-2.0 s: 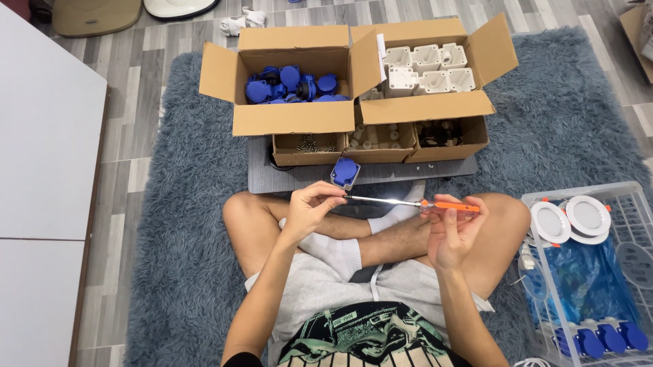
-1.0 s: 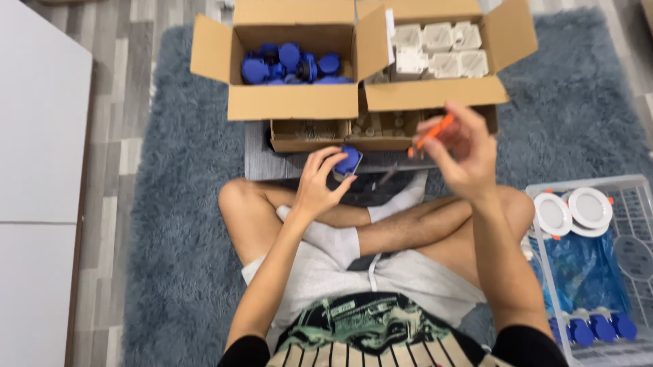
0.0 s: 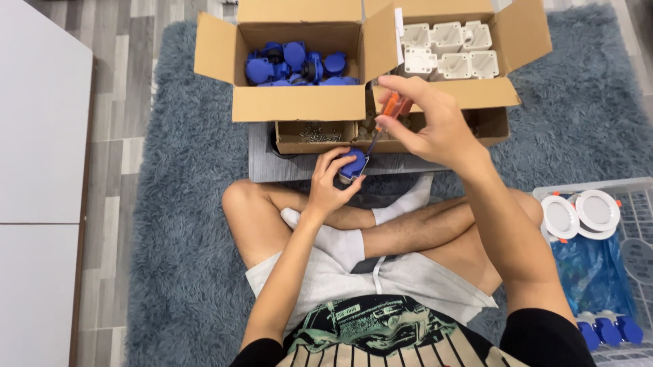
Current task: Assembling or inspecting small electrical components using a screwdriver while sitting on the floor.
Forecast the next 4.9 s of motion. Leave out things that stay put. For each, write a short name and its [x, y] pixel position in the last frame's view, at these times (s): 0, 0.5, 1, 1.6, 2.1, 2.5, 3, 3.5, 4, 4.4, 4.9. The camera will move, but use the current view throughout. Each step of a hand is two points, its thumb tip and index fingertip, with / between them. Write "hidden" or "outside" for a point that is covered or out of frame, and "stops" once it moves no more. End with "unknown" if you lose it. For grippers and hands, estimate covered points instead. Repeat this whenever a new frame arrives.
orange-handled screwdriver: [386, 118] [381, 127] [384, 126] [381, 122] [382, 129] [378, 126] [380, 125] [380, 128] [380, 128] [382, 128] [390, 135]
right hand: [378, 119]/[379, 77] [392, 126]/[369, 88] [367, 124]/[371, 80] [364, 123]/[365, 84] [390, 126]/[364, 85] [355, 123]/[360, 86] [369, 128]/[362, 90] [390, 127]/[365, 78] [359, 118]/[366, 83] [380, 129]/[366, 88] [382, 133]/[385, 93]

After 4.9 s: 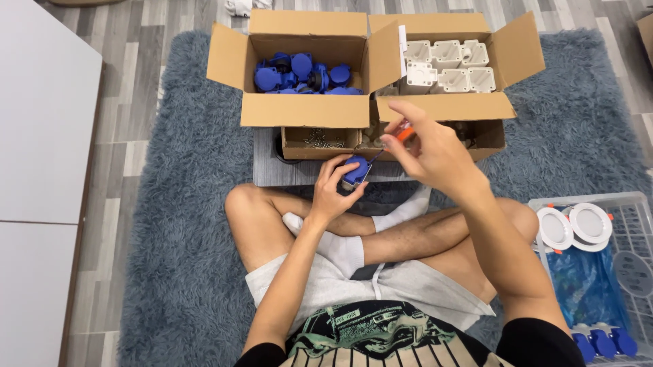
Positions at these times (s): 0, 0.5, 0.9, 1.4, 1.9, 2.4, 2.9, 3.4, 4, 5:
orange-handled screwdriver: [396, 141] [390, 130] [367, 131] [368, 134] [388, 145] [408, 159] [420, 166] [424, 178] [430, 179] [425, 158]
small metal screw: hidden hidden hidden hidden [346, 132] [334, 145] [332, 160] [338, 176] [355, 204] [369, 182]
left hand: [366, 182]/[359, 164] [364, 183]/[358, 163] [361, 185]/[354, 164] [363, 184]/[344, 160] [341, 169]/[327, 151] [335, 151]/[336, 135] [330, 166]/[333, 153] [333, 181]/[339, 172] [353, 207]/[360, 201] [366, 188]/[354, 163]
right hand: [388, 139]/[392, 100] [396, 130]/[418, 110] [368, 137]/[379, 128] [370, 141]/[378, 129] [393, 153]/[406, 144] [432, 170]/[457, 164] [451, 172]/[475, 164] [456, 182]/[479, 172] [457, 173]/[495, 138] [444, 154]/[472, 118]

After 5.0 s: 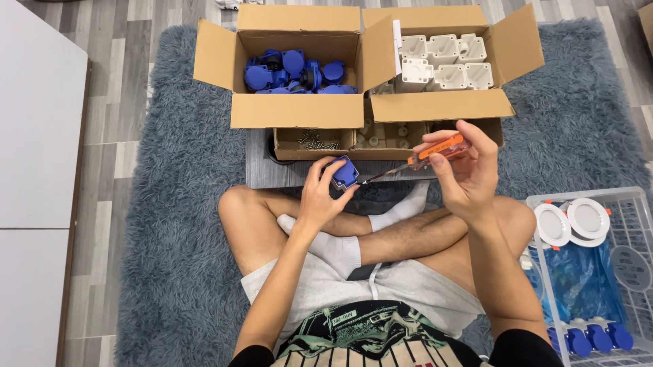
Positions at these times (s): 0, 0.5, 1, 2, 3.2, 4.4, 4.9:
orange-handled screwdriver: [415, 160] [415, 155] [414, 150] [379, 144] [379, 152] [378, 150] [375, 155]
right hand: [434, 156]/[463, 119] [436, 148]/[464, 114] [433, 145]/[465, 110] [368, 145]/[377, 111] [388, 152]/[371, 111] [355, 149]/[368, 110] [373, 161]/[358, 126]

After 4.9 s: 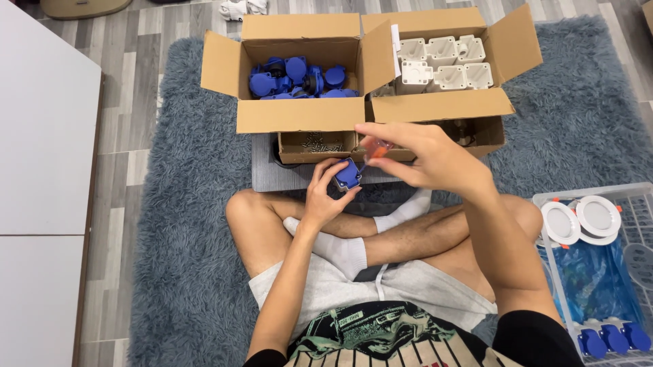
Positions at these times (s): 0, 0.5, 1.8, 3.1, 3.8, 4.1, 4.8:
orange-handled screwdriver: [374, 153] [376, 150] [377, 146] [375, 149] [371, 154] [402, 166] hidden
white socket box with blue cap: [347, 176] [347, 176] [347, 176] [346, 174] [347, 177] [345, 174] [340, 209]
left hand: [360, 188]/[347, 163] [360, 188]/[347, 162] [359, 187]/[347, 162] [359, 187]/[347, 162] [359, 187]/[346, 162] [358, 187]/[346, 162] [348, 215]/[333, 188]
right hand: [374, 160]/[358, 125] [373, 155]/[359, 114] [361, 148]/[362, 114] [377, 153]/[356, 128] [356, 162]/[362, 125] [386, 174]/[407, 131] [362, 241]/[352, 239]

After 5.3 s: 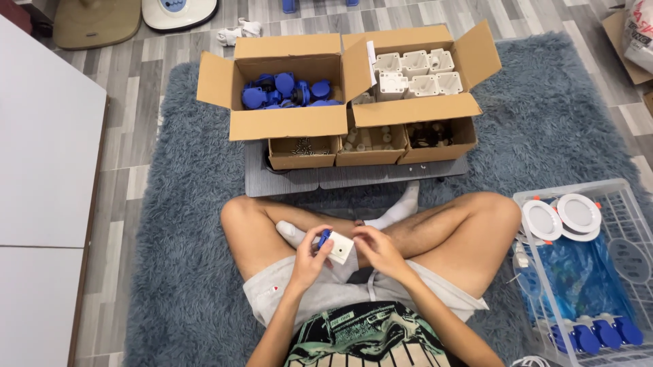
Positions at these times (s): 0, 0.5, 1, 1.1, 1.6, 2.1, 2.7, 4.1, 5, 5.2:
white socket box with blue cap: [336, 246] [362, 266] [356, 264] [355, 266] [363, 271] [363, 266] [362, 267] stops
left hand: [332, 241]/[331, 228] [362, 283]/[356, 256] [351, 269]/[353, 246] [351, 270]/[353, 248] [365, 293]/[365, 263] [362, 284]/[355, 247] [362, 285]/[356, 252] [357, 280]/[354, 246] [362, 294]/[361, 268] [361, 289]/[358, 256]
right hand: [357, 241]/[351, 234] [376, 261]/[367, 245] [365, 282]/[363, 259] [364, 283]/[361, 258] [380, 261]/[364, 248] [373, 284]/[368, 246] [366, 289]/[365, 254] [372, 290]/[371, 251] [372, 278]/[367, 246] [371, 284]/[368, 250]

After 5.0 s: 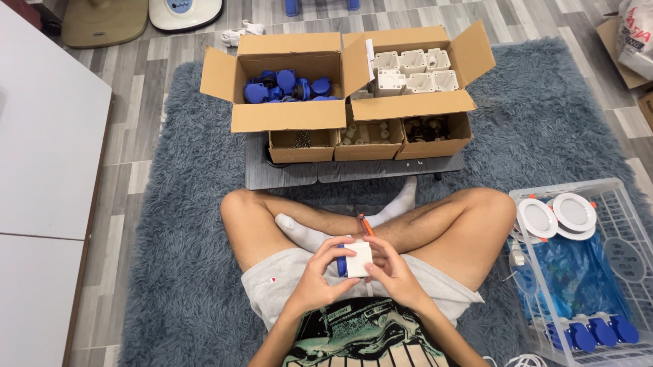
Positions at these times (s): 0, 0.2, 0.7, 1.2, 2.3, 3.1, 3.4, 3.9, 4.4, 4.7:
white socket box with blue cap: [355, 260] [354, 260] [352, 262] [355, 260] [358, 257] [368, 267] [362, 266] [362, 261] stops
left hand: [357, 283]/[356, 257] [356, 278]/[353, 246] [352, 267]/[355, 246] [359, 283]/[355, 248] [354, 269]/[350, 238] [348, 262]/[358, 243] [351, 273]/[354, 244] [358, 286]/[354, 247] [349, 269]/[354, 245] [358, 285]/[357, 252]
right hand: [368, 269]/[363, 238] [366, 275]/[364, 242] [367, 283]/[362, 255] [372, 262]/[364, 239] [366, 277]/[364, 242] [362, 287]/[371, 253] [360, 286]/[367, 254] [370, 265]/[364, 240] [365, 286]/[362, 246] [374, 261]/[363, 238]

